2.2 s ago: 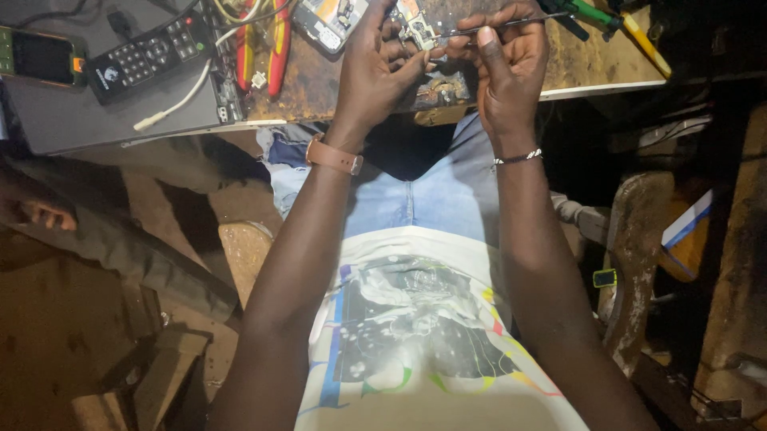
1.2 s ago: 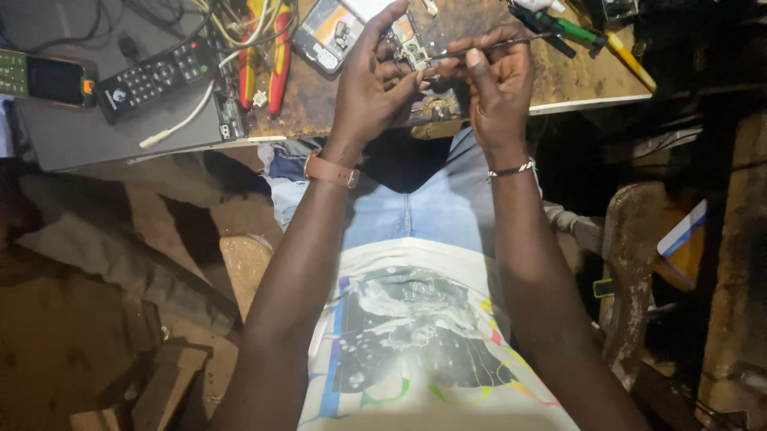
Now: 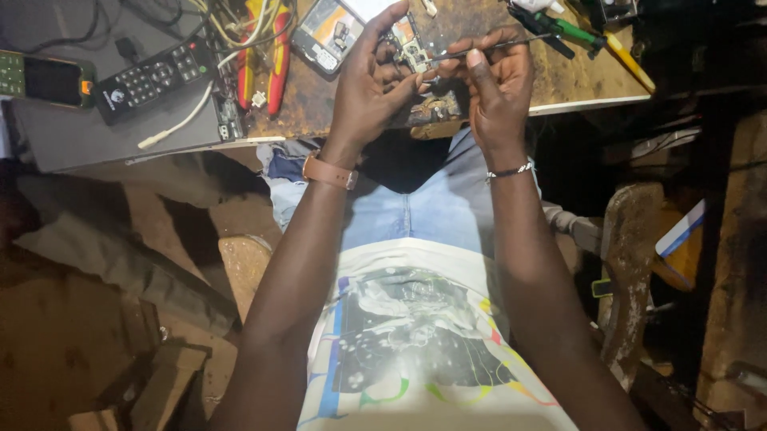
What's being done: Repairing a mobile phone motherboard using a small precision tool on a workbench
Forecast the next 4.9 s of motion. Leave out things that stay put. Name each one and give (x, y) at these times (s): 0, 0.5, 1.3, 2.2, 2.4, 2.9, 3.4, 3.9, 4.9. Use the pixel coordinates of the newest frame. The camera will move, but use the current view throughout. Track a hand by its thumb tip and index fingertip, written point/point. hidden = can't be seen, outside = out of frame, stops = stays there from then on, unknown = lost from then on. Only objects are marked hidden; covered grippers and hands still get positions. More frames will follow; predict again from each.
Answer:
small phone motherboard: (407, 46) (407, 46) (408, 46) (408, 47) (409, 47) (406, 46) (397, 47) (402, 61) (385, 67)
black precision tweezers: (491, 47) (493, 46) (491, 48) (489, 46) (490, 45) (496, 44) (497, 41) (489, 38) (453, 20)
left hand: (419, 76)/(404, 11) (418, 77)/(401, 11) (419, 76)/(400, 13) (421, 77)/(404, 15) (420, 80)/(405, 13) (434, 77)/(402, 14) (419, 63)/(401, 22) (410, 60)/(407, 35) (389, 47)/(399, 44)
right hand: (472, 53)/(486, 47) (475, 52)/(489, 47) (474, 52)/(487, 49) (470, 51)/(484, 47) (471, 51)/(486, 44) (478, 48)/(492, 44) (480, 44)/(487, 40) (478, 42)/(471, 43) (434, 67)/(451, 48)

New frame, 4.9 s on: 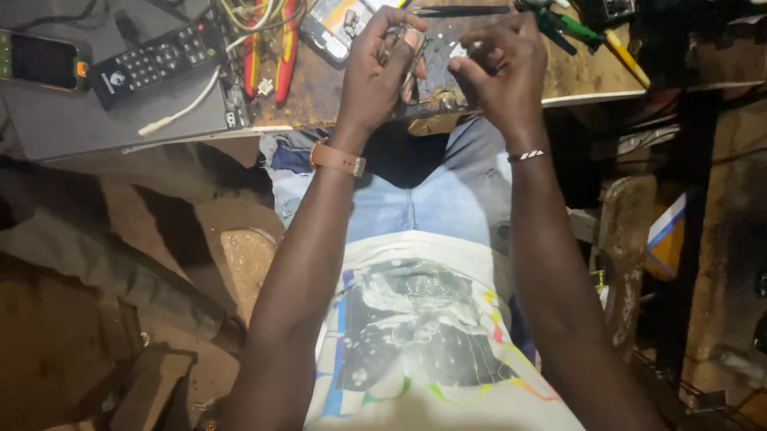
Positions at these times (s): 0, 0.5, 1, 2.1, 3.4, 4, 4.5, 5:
small phone motherboard: (407, 53) (411, 44) (413, 49) (425, 43) (424, 30) (427, 0) (408, 37) (415, 45)
small silver metal shield cover: (459, 51) (459, 51) (459, 51) (459, 51) (459, 51) (484, 53) (483, 37) (494, 10)
left hand: (414, 32)/(422, 30) (397, 43)/outside (368, 28)/outside (403, 53)/outside (449, 63)/(447, 62) outside (396, 49)/outside (417, 58)/outside
right hand: (449, 57)/(466, 38) (462, 49)/(470, 54) (464, 40)/(480, 34) (469, 41)/(485, 48) (476, 56)/(482, 42) (492, 48)/(492, 37) (470, 37)/(469, 37) (496, 5)/(498, 4)

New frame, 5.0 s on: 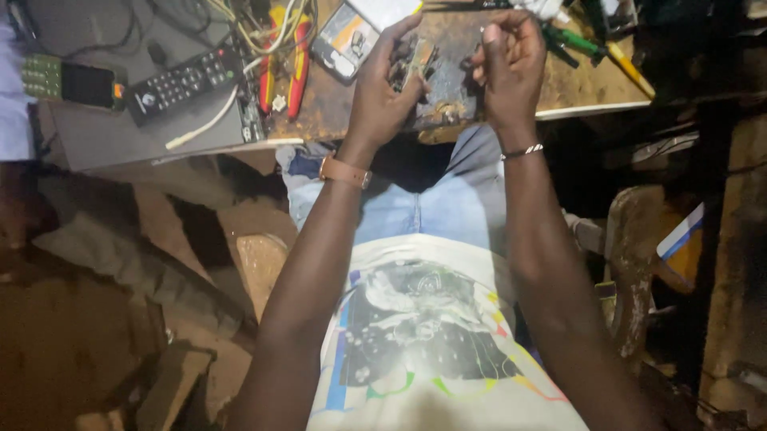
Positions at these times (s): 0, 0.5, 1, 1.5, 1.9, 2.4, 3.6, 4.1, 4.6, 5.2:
small silver metal shield cover: (485, 34) (480, 31) (477, 33) (478, 37) (479, 36) (469, 41) (450, 53) (465, 49) (437, 80) (476, 72)
left hand: (417, 77)/(418, 18) (399, 73)/(413, 16) (400, 71)/(415, 17) (399, 76)/(415, 18) (401, 76)/(418, 18) (421, 67)/(425, 27) (433, 83)/(439, 41) (439, 73)/(429, 74) (436, 73)/(425, 79) (426, 63)/(422, 70)
right hand: (491, 27)/(494, 26) (483, 35)/(483, 17) (476, 38)/(479, 20) (478, 42)/(477, 23) (479, 39)/(478, 21) (467, 46)/(466, 18) (449, 61)/(458, 57) (465, 52)/(471, 41) (441, 74)/(439, 70) (461, 66)/(452, 61)

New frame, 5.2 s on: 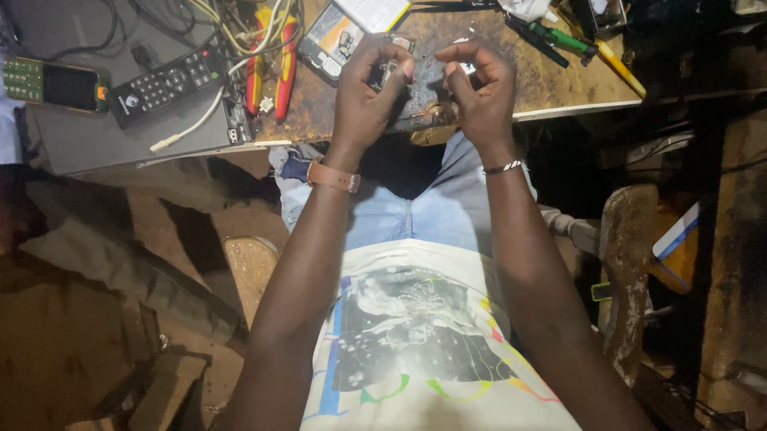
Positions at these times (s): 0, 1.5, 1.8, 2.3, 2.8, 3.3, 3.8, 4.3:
small phone motherboard: (393, 62) (392, 65) (397, 66) (410, 77) stops
small silver metal shield cover: (461, 69) (467, 47) (443, 44) (431, 61) stops
left hand: (411, 61)/(407, 68) (394, 73)/(384, 17) (403, 65)/(404, 36) (417, 74)/(422, 47) stops
right hand: (448, 64)/(439, 59) (467, 46)/(462, 36) (443, 42)/(449, 35) (434, 56)/(439, 58) stops

